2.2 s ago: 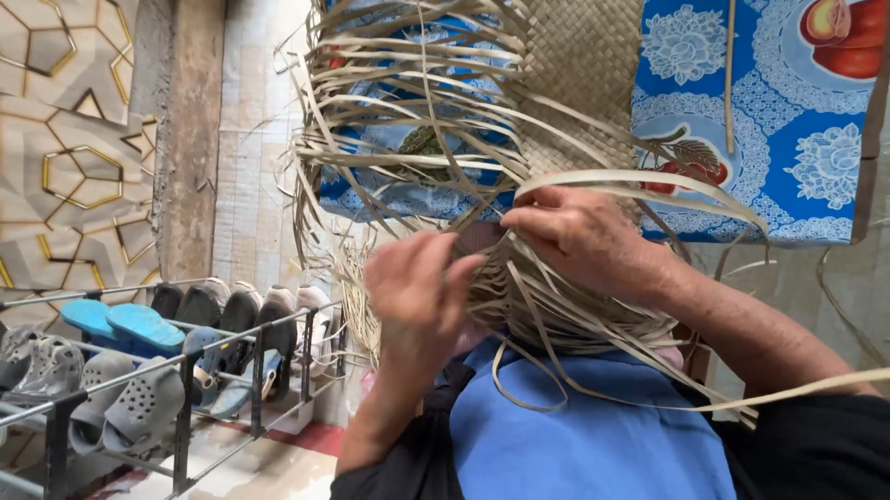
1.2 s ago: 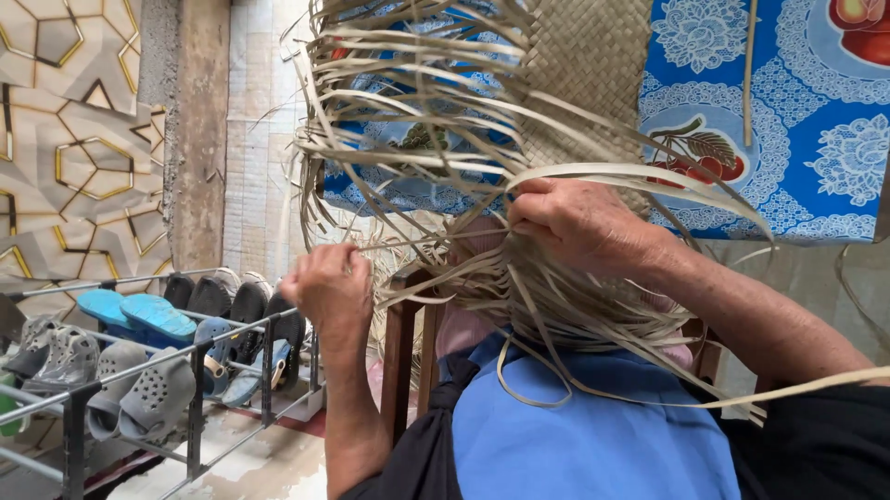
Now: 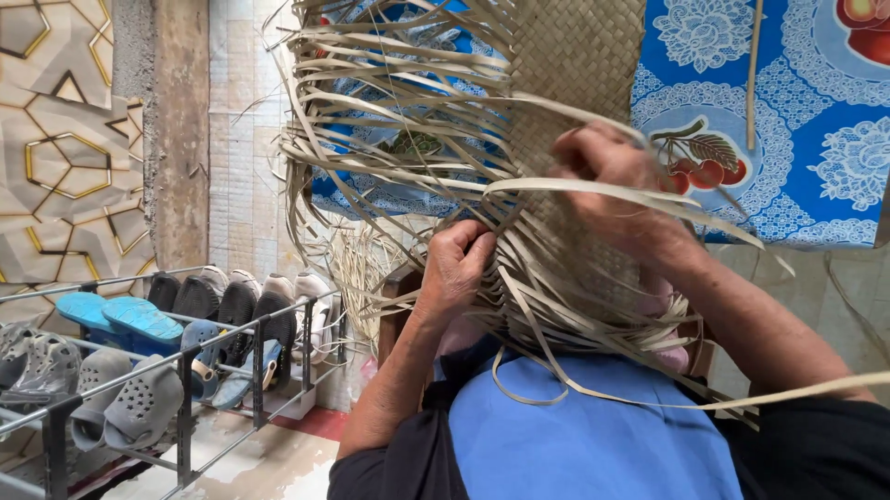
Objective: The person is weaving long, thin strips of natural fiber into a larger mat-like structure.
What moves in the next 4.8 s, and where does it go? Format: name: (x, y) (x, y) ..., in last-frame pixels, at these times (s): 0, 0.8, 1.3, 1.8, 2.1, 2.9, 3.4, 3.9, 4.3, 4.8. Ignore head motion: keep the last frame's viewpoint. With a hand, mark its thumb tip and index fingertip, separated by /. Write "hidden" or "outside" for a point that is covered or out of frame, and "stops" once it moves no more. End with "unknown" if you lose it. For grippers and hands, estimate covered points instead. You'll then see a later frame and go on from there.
woven fiber mat with loose strips: (549, 172) (594, 170) (596, 177) (593, 178) (594, 175) (597, 174) (584, 175) (583, 176) (580, 183) (574, 178)
left hand: (494, 236)/(500, 238) (521, 241)/(519, 254) (528, 243)/(530, 247) (532, 240)/(529, 257) (524, 239)/(526, 251) (548, 250)/(551, 250) (537, 252)/(536, 256) (526, 248)/(536, 244) stops
right hand: (554, 173)/(553, 153) (675, 60)/(692, 46) (598, 157)/(593, 148) (602, 155)/(600, 147) (603, 156)/(601, 146) (602, 166)/(600, 153) (539, 231)/(535, 227) (539, 259)/(534, 250) (553, 294)/(560, 287) (550, 271)/(552, 269)

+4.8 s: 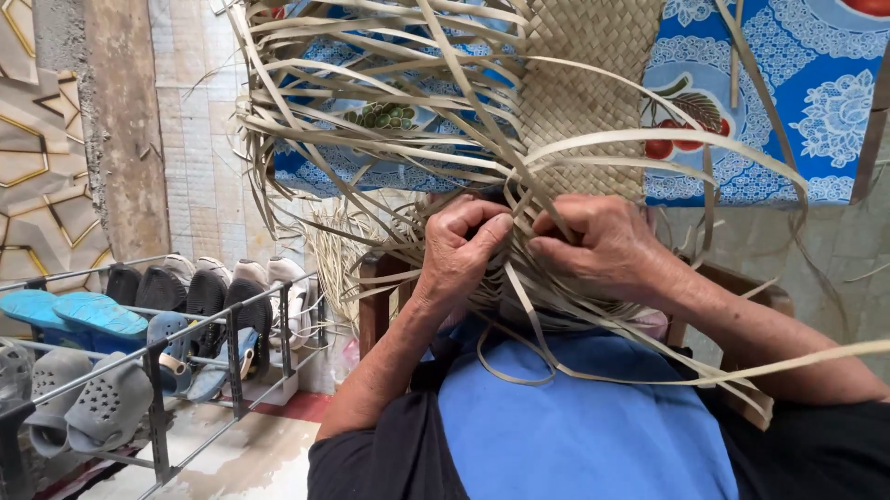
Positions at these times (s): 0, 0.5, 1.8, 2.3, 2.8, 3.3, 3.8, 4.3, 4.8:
left hand: (508, 218)/(512, 217) (512, 218)/(507, 220) (512, 214)/(513, 222) (514, 209)/(516, 209) (515, 205)/(510, 218) (519, 198)/(513, 217) (531, 197)/(525, 198) (528, 197)/(522, 200) (520, 188)/(510, 207)
right hand: (530, 245)/(532, 242) (535, 204)/(506, 197) (551, 227)/(565, 233) (548, 219)/(543, 239) (529, 207)/(542, 216) (545, 231)/(549, 232) (549, 213)/(573, 204) (555, 197)/(539, 212) (546, 187)/(546, 183)

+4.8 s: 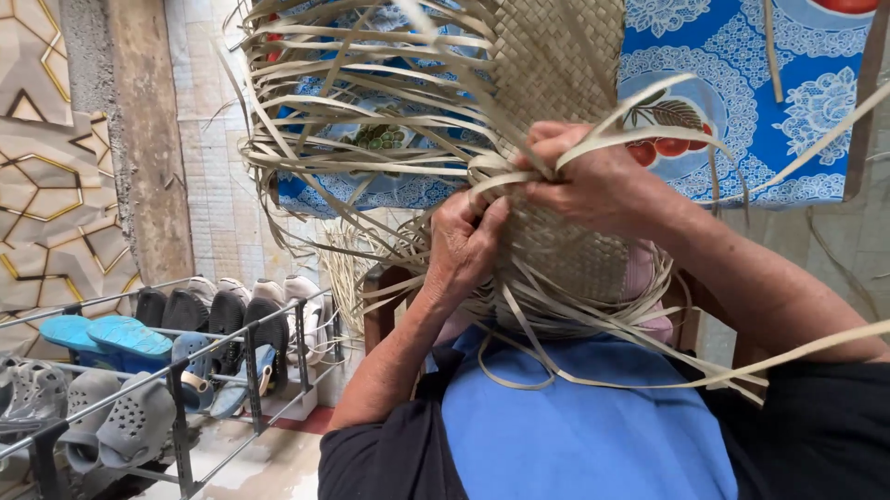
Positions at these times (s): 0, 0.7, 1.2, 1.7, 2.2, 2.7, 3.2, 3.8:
left hand: (504, 201)/(497, 219) (510, 189)/(505, 208) (524, 193)/(509, 214) (517, 189)/(507, 196) (480, 151)/(479, 147) (327, 69)/(311, 69) (501, 207)/(480, 230) (515, 201)/(502, 178)
right hand: (525, 199)/(525, 196) (531, 233)/(548, 236) (645, 425)/(688, 361) (619, 250)/(661, 245) (628, 281)/(617, 276) (688, 244)/(660, 231) (598, 210)/(595, 190) (529, 185)/(505, 164)

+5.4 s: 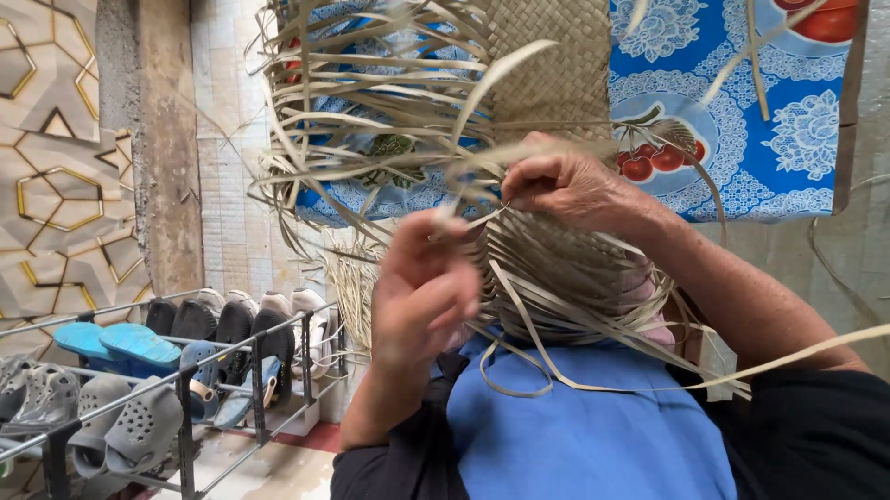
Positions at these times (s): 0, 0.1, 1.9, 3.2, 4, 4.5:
woven fiber mat with loose strips: (528, 156) (528, 157) (528, 161) (526, 171) stops
left hand: (454, 284)/(446, 222) (393, 329)/(362, 258) (471, 220)/(470, 213) (413, 302)/(411, 306) (482, 237)/(481, 239) (492, 242)/(492, 243)

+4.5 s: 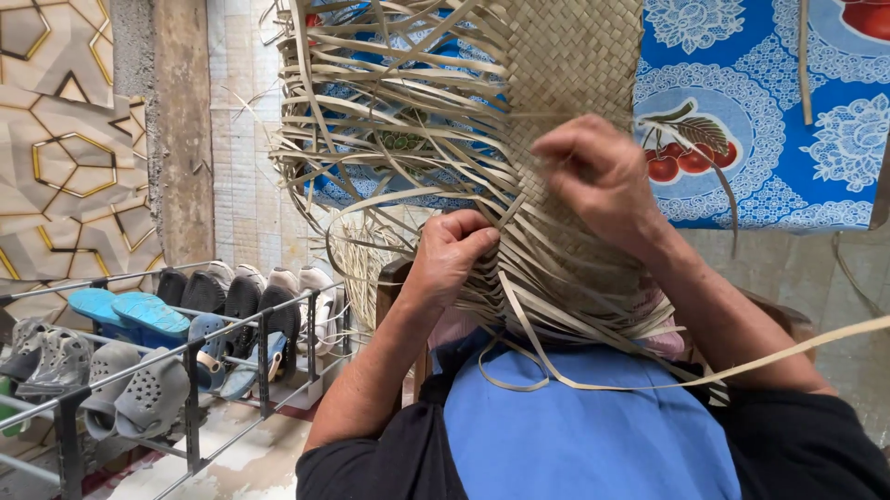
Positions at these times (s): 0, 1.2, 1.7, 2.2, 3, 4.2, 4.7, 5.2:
woven fiber mat with loose strips: (542, 164) (535, 168) (538, 174) (535, 166) (528, 166) (527, 152) stops
left hand: (501, 233)/(502, 234) (496, 229)/(501, 221) (507, 230)/(508, 232) (502, 233)/(505, 234) (502, 230)/(496, 226) (491, 215)/(487, 232) (501, 216)/(499, 221) (507, 219)/(497, 228)
right hand: (540, 166)/(530, 156) (520, 285)/(528, 281) (525, 284)/(540, 285) (528, 251)/(531, 245) (488, 226)/(496, 241) (527, 244)/(516, 242) (526, 234)/(534, 225) (503, 213)/(487, 220)

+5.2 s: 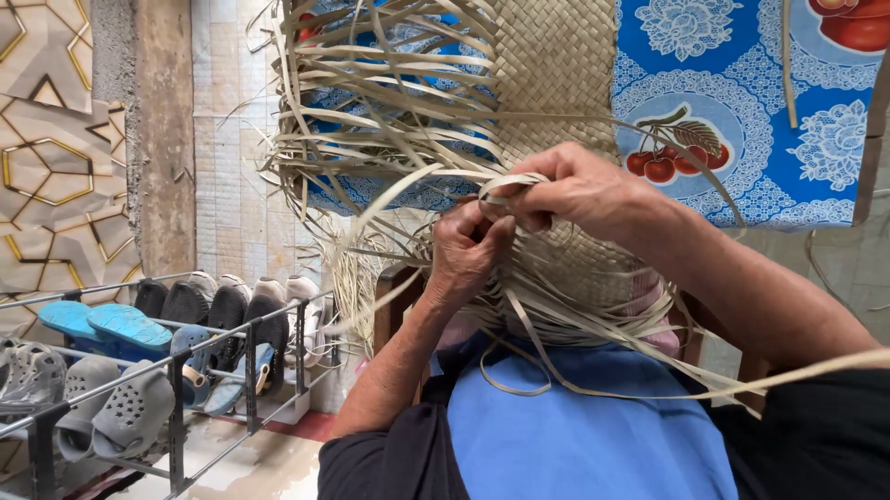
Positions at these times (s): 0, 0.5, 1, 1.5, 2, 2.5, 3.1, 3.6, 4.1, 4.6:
left hand: (512, 220)/(501, 228) (500, 212)/(497, 228) (512, 206)/(508, 225) (510, 206)/(510, 215) (511, 203)/(508, 226) (510, 202)/(505, 223) (516, 196)/(507, 222) (534, 199)/(524, 209) (527, 193)/(510, 192) (439, 129)/(443, 121)
right hand: (515, 210)/(498, 217) (501, 198)/(500, 194) (534, 237)/(535, 232) (539, 226)/(549, 231) (502, 187)/(514, 186) (510, 193)/(511, 182) (560, 225)/(563, 226) (533, 257)/(532, 239) (566, 274)/(589, 210) (623, 273)/(618, 276)

